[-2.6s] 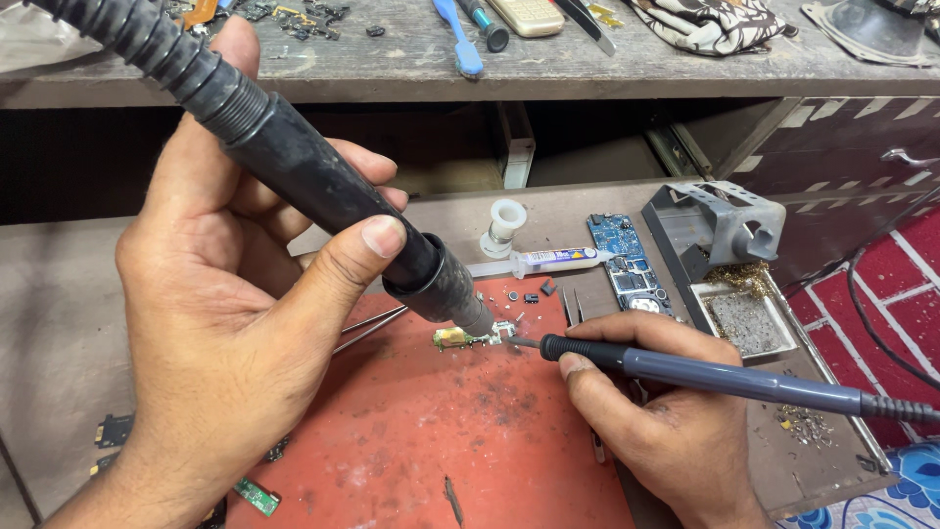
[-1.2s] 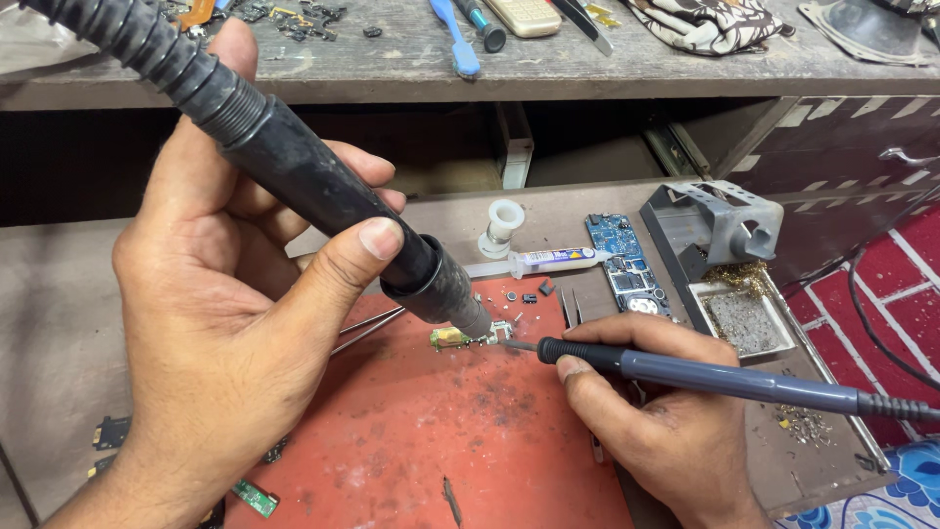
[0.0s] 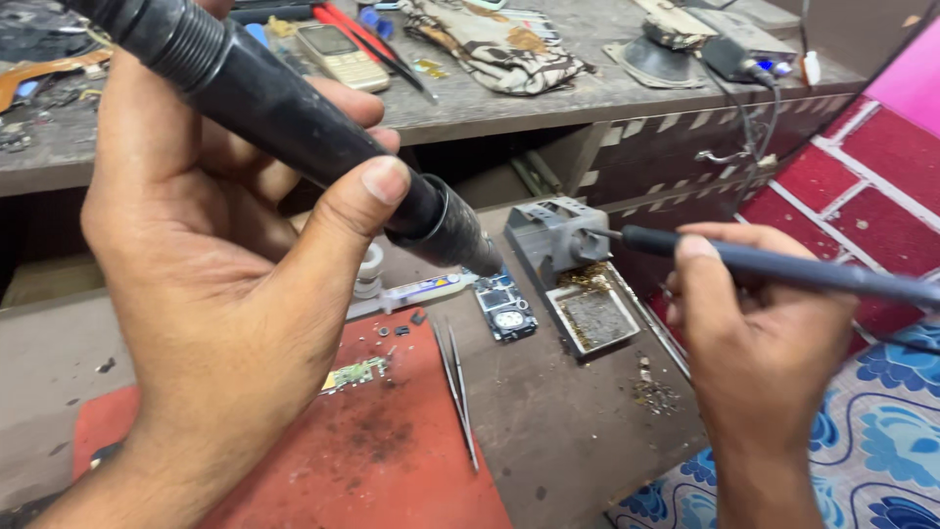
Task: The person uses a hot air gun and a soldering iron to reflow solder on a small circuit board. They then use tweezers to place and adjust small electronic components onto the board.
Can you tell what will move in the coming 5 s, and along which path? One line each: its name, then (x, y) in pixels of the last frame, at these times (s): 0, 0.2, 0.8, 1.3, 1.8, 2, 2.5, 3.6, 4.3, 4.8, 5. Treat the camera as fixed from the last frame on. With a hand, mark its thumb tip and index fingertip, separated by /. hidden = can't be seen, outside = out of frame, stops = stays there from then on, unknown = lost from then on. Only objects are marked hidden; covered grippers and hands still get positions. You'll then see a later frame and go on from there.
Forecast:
black hot air gun: (320, 144) (396, 78) (450, 83) (446, 88) (432, 88) (423, 81) (400, 78) (146, 114) (159, 186) (118, 208) (110, 213)
blue soldering iron: (778, 266) (734, 211) (700, 217) (687, 230) (679, 259) stops
metal tweezers: (458, 391) (458, 391) (458, 391) (458, 391) (458, 391) (458, 391) (473, 350) (538, 248) (548, 251) (505, 278) (500, 280)
left hand: (380, 163)/(266, 39) (453, 96)/outside (514, 111)/outside (506, 113)/outside (486, 125)/outside (487, 108)/outside (466, 112)/outside (240, 137)/outside (222, 205)/(60, 33) (187, 228)/(13, 63) (178, 234)/(10, 81)
right hand: (690, 244)/(687, 232) (675, 195)/(675, 203) (650, 203)/(650, 208) (631, 216)/(635, 226) (605, 279)/(656, 317) (554, 325)/(605, 362) (475, 357)/(497, 355) (513, 264)/(506, 237) (522, 251)/(499, 255) (473, 298)/(469, 282) (468, 301)/(464, 285)

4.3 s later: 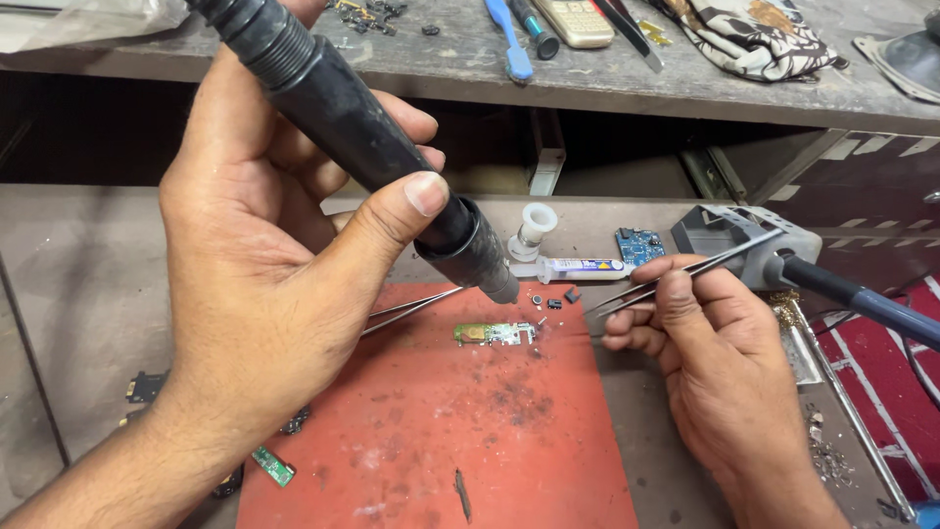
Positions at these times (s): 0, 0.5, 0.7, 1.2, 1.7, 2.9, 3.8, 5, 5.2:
black hot air gun: (376, 157) (333, 173) (326, 177) (294, 179) (297, 181) (297, 186) (322, 204) (367, 226) (333, 217)
metal tweezers: (684, 273) (617, 295) (610, 297) (601, 302) (601, 306) stops
left hand: (429, 185)/outside (391, 202)/(276, 21) (381, 206)/(270, 38) (358, 202)/(266, 73) (361, 206)/(281, 92) (359, 216)/(230, 46) (379, 231)/(252, 62) (417, 259)/(298, 84) (388, 251)/(254, 78)
right hand: (673, 272)/(640, 271) (600, 311)/(596, 292) (593, 312)/(589, 294) (585, 318)/(581, 299) (587, 323)/(582, 307) (582, 325)/(579, 310) (592, 321)/(588, 304) stops

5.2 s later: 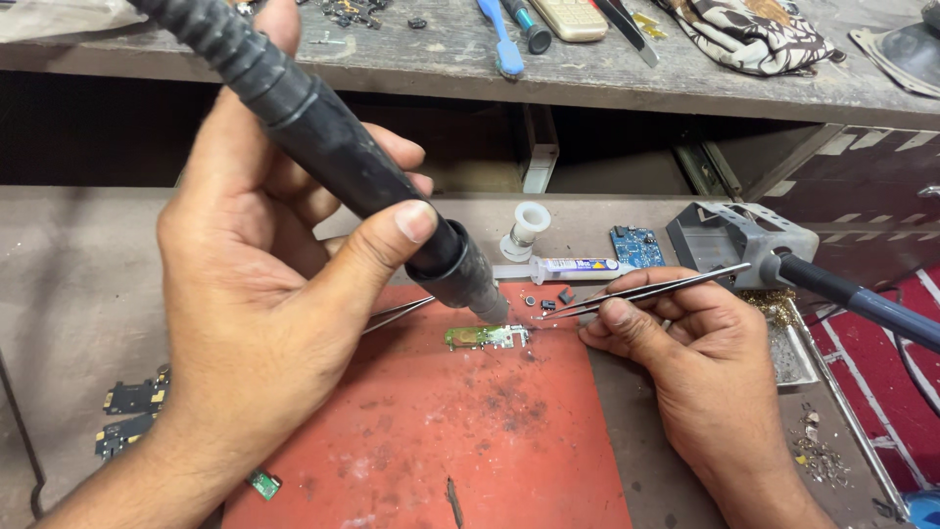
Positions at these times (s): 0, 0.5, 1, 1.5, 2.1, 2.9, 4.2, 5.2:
black hot air gun: (361, 176) (361, 180) (364, 177) (372, 177) (379, 183) (291, 130) (304, 137) (284, 124)
metal tweezers: (646, 289) (643, 291) (642, 290) (646, 289) (646, 291) (633, 293) (627, 292) (636, 289)
left hand: (417, 215)/(284, 22) (417, 214)/(287, 18) (424, 215)/(293, 22) (426, 216)/(297, 20) (434, 219)/(301, 25) (350, 150)/(254, 41) (366, 157)/(255, 8) (345, 137)/(248, 23)
right hand: (617, 307)/(616, 286) (613, 308)/(611, 291) (609, 308)/(606, 290) (614, 308)/(612, 289) (612, 308)/(608, 290) (597, 314)/(590, 297) (594, 313)/(589, 294) (602, 310)/(599, 294)

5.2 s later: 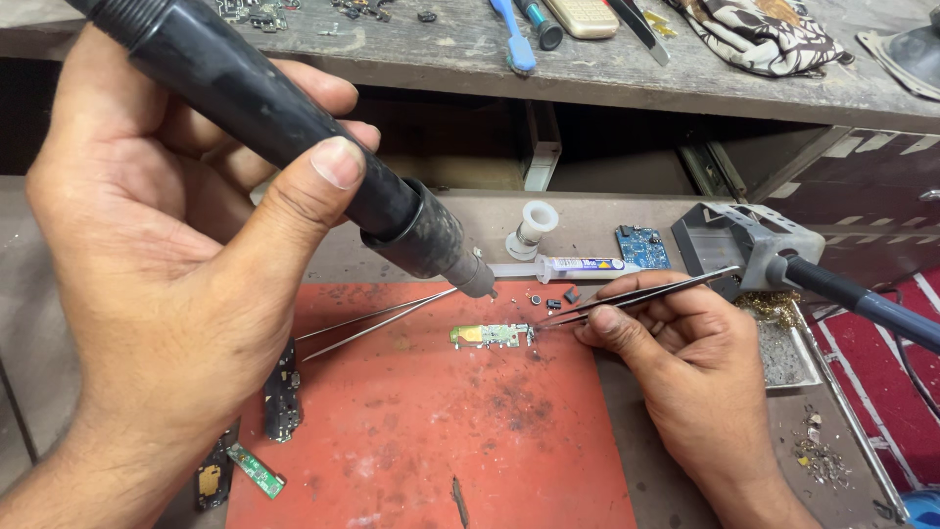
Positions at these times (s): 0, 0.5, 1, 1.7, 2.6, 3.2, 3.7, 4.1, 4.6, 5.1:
black hot air gun: (285, 129) (287, 132) (282, 131) (288, 131) (287, 133) (289, 133) (270, 124) (275, 131) (281, 135) (266, 124)
metal tweezers: (639, 295) (636, 297) (633, 298) (628, 291) (635, 302) (646, 338) (647, 340) (644, 338) (644, 336) (646, 301)
left hand: (346, 143)/(249, 28) (346, 151)/(235, 25) (330, 139)/(210, 21) (342, 148)/(218, 14) (343, 150)/(224, 21) (343, 149)/(227, 25) (325, 133)/(178, 27) (330, 139)/(174, 11) (337, 144)/outside (321, 128)/(178, 15)
right hand: (604, 316)/(602, 300) (597, 318)/(597, 302) (591, 320)/(589, 303) (600, 310)/(596, 296) (601, 324)/(599, 305) (600, 353)/(605, 331) (602, 354)/(609, 331) (597, 355)/(604, 330) (600, 352)/(605, 329) (606, 322)/(607, 298)

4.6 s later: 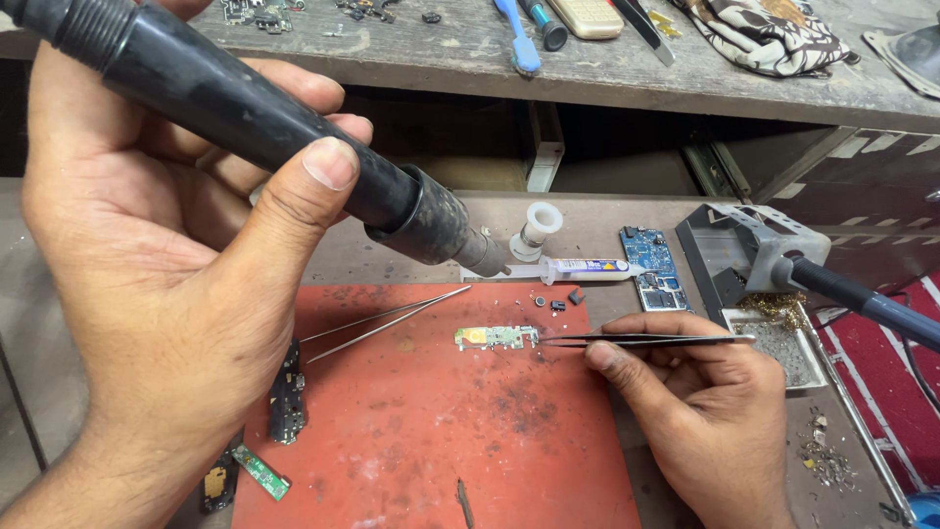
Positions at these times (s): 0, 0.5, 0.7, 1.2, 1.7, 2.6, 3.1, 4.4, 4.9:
black hot air gun: (285, 138) (270, 127) (265, 125) (348, 169) (378, 188) (374, 190) (367, 191) (368, 188) (383, 196)
metal tweezers: (646, 339) (648, 304) (644, 302) (658, 288) (663, 294) stops
left hand: (341, 148)/(189, 4) (324, 132)/(183, 19) (314, 137)/(181, 27) (410, 208)/(260, 23) (433, 227)/(301, 42) (428, 228)/(296, 39) (421, 227)/(297, 39) (423, 229)/(299, 42) (442, 234)/(316, 43)
right hand: (602, 355)/(607, 332) (607, 325)/(609, 301) (608, 321)/(609, 297) (628, 304)/(626, 283) (628, 308)/(626, 286) (621, 315)/(622, 293) stops

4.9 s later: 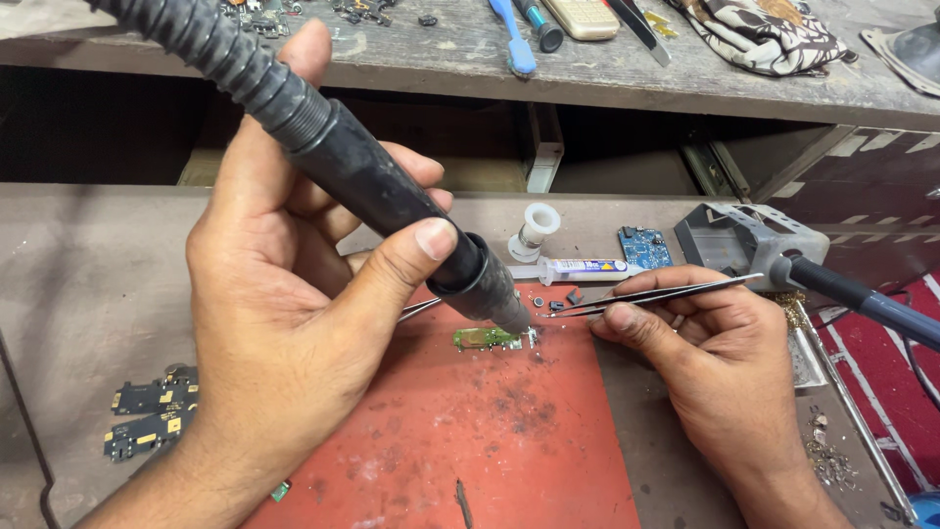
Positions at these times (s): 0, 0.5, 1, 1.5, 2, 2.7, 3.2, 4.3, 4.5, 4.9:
black hot air gun: (379, 191) (371, 189) (381, 189) (372, 190) (379, 184) (369, 185) (354, 177) (353, 179) (352, 174) (346, 174)
metal tweezers: (656, 294) (655, 295) (656, 295) (655, 297) (656, 293) (645, 292) (646, 291) (642, 292) stops
left hand: (438, 229)/(311, 37) (426, 226)/(303, 37) (430, 231)/(306, 44) (423, 228)/(303, 43) (433, 224)/(308, 40) (432, 215)/(299, 26) (415, 212)/(272, 25) (415, 211)/(272, 25) (420, 215)/(269, 28) (413, 204)/(274, 30)
right hand: (618, 312)/(618, 288) (620, 312)/(621, 290) (619, 312)/(621, 289) (616, 313)/(619, 291) (615, 311)/(617, 288) (612, 308)/(614, 287) (612, 307)/(614, 286) (610, 308)/(607, 286) (608, 306)/(609, 286) (598, 315)/(599, 291)

